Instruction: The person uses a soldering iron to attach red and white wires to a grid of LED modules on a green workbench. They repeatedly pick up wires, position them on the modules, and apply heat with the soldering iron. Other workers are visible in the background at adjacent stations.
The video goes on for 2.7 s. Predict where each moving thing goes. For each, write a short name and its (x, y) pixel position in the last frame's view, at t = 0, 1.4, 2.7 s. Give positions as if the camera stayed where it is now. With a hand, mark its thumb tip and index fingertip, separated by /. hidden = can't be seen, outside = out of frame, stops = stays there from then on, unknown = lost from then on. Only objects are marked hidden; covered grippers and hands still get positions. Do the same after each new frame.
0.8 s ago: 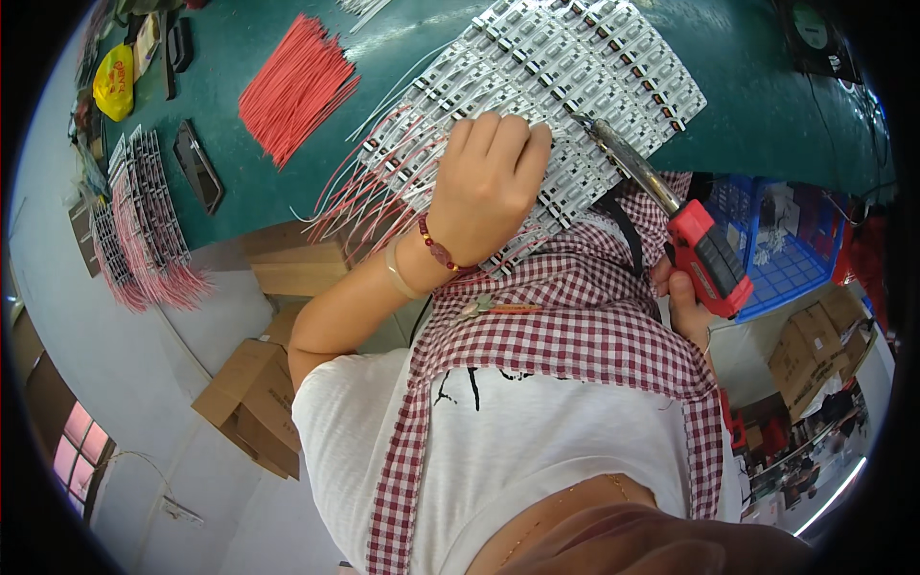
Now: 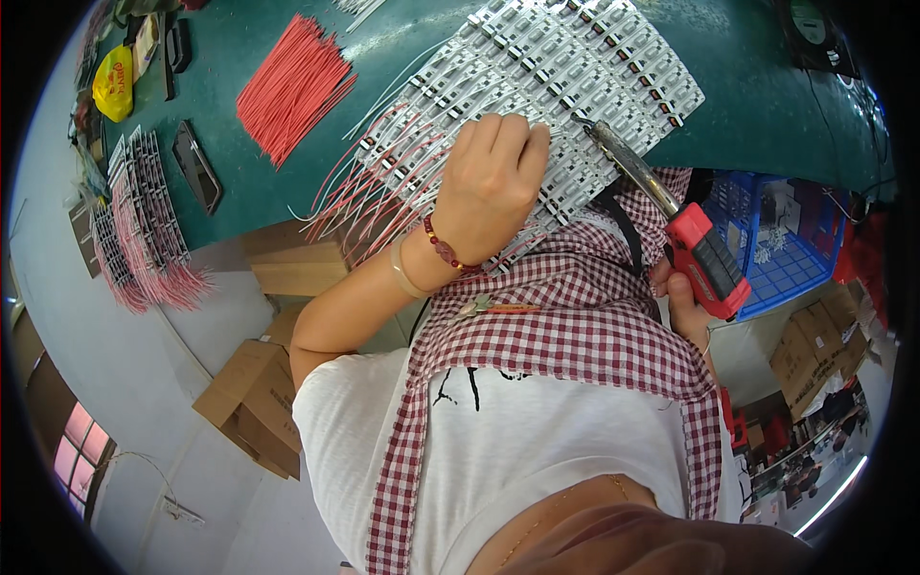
red-handled soldering iron: (681, 227) (679, 238) (681, 248)
left hand: (527, 156)/(543, 130) (539, 163)/(554, 141) (546, 173)/(564, 153)

